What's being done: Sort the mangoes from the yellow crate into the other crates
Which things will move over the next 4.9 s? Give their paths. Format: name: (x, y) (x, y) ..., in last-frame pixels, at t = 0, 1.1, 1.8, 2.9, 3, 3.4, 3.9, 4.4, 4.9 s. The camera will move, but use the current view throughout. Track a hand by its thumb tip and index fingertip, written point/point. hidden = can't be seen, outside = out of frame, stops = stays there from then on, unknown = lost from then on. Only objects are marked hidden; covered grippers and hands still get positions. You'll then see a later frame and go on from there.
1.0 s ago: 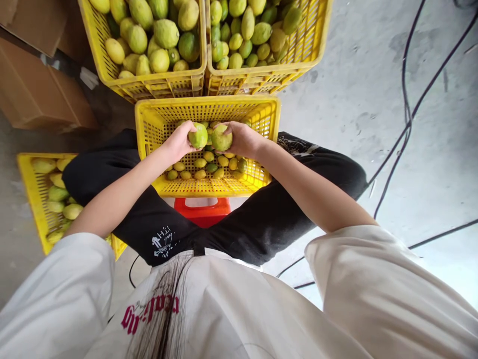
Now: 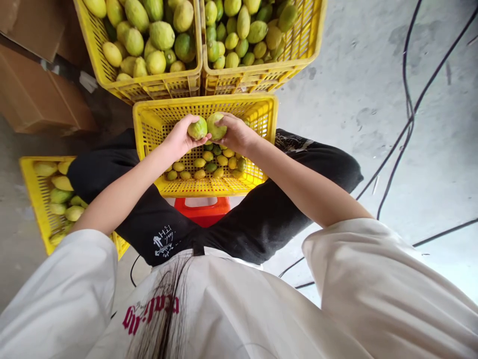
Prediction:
yellow-green mango: (197, 128) (194, 131) (193, 126) (197, 132) (196, 129) (194, 110) (190, 126) (190, 106) (194, 121)
round green mango: (217, 126) (222, 126) (214, 123) (216, 125) (217, 123) (233, 103) (219, 122) (221, 100) (214, 119)
left hand: (204, 107)/(201, 118) (202, 109)/(194, 118) (194, 91)/(201, 113) (196, 94)/(202, 113) (193, 89)/(201, 110) (184, 92)/(199, 94) (187, 89)/(199, 112) (173, 84)/(197, 86) (200, 99)/(199, 109)
right hand: (204, 119)/(215, 118) (209, 112)/(218, 116) (207, 100)/(205, 114) (204, 94)/(211, 108) (202, 83)/(212, 105) (241, 89)/(234, 84) (199, 81)/(213, 103) (228, 64)/(216, 76) (198, 96)/(210, 100)

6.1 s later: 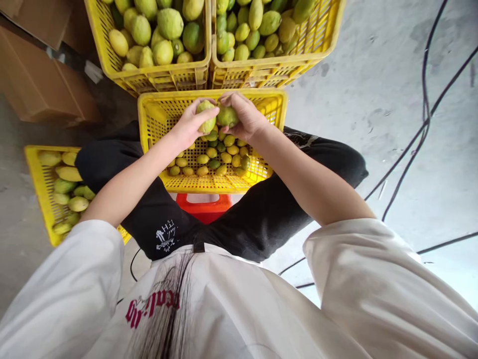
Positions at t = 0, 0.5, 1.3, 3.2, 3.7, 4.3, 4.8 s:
oval green mango: hidden hidden hidden (189, 165) (211, 119) hidden hidden
left hand: (215, 106)/(212, 104) (202, 88)/(211, 107) (213, 89)/(213, 104) (202, 160)/(196, 166) (212, 95)/(215, 110) (194, 161)/(193, 159) (194, 162)/(196, 163)
right hand: (215, 104)/(222, 99) (217, 85)/(208, 103) (213, 78)/(216, 94) (200, 79)/(199, 93) (228, 107)/(248, 128) (211, 114)/(231, 141) (235, 166)/(236, 165)

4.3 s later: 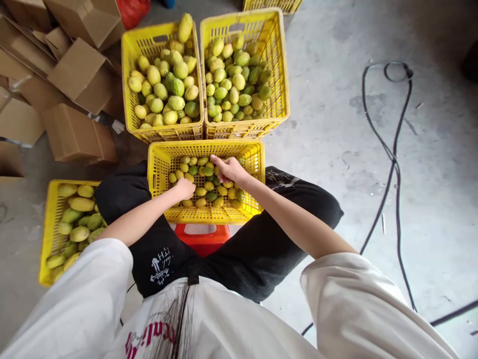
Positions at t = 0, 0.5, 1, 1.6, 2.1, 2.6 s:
left hand: (193, 193)/(192, 192) (193, 194)/(194, 195) (196, 201)/(199, 204) (189, 202)/(191, 203) (187, 199)/(191, 195) (176, 181)/(171, 176)
right hand: (206, 157)/(221, 177) (230, 199)/(231, 198) (222, 188)/(224, 188) (228, 185)/(229, 186) (236, 182)/(236, 181) (248, 170)/(250, 164)

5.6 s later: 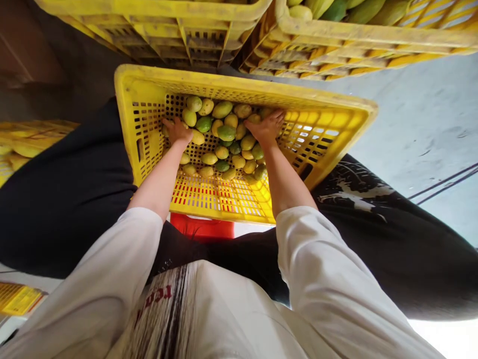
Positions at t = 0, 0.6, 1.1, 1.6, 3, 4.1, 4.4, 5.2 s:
plump yellow mango: hidden (198, 137) (201, 142) hidden (177, 236) (189, 203) (180, 209) (184, 205)
small yellow mango: hidden hidden (234, 134) (222, 177) (223, 251) (233, 216) (241, 217) (242, 215)
left hand: (188, 131)/(179, 121) (195, 136)/(182, 124) (208, 137)/(202, 127) unknown
right hand: (247, 114)/(270, 110) (240, 120)/(255, 106) (223, 127)/(233, 129) (223, 141)/(208, 152) (221, 254)/(223, 239) (242, 213)/(238, 205) (239, 212)/(243, 205) (242, 212)/(248, 204)

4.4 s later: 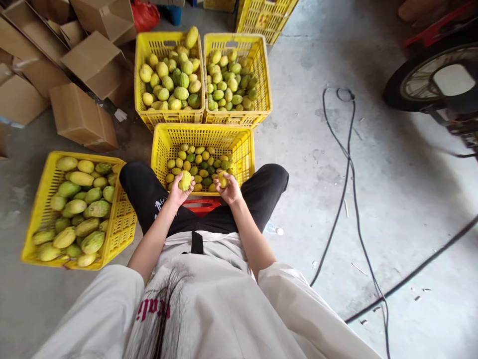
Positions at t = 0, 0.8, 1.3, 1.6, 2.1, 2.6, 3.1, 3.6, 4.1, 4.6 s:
right hand: (220, 172)/(221, 171) (221, 173)/(224, 172) (221, 173)/(221, 171) (217, 175)/(220, 171) (217, 172)/(217, 173) (214, 175)/(217, 173) (219, 171)/(217, 171) (218, 175)/(220, 173) (221, 173)/(222, 174) (211, 180)/(217, 175)

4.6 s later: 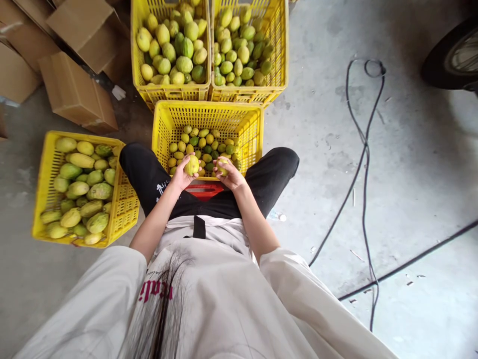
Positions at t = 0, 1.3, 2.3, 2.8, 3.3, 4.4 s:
right hand: (215, 164)/(221, 158) (223, 155)/(223, 152) (226, 148)/(224, 157) (216, 160)/(223, 160) (222, 155)/(220, 157) (215, 163)/(218, 159)

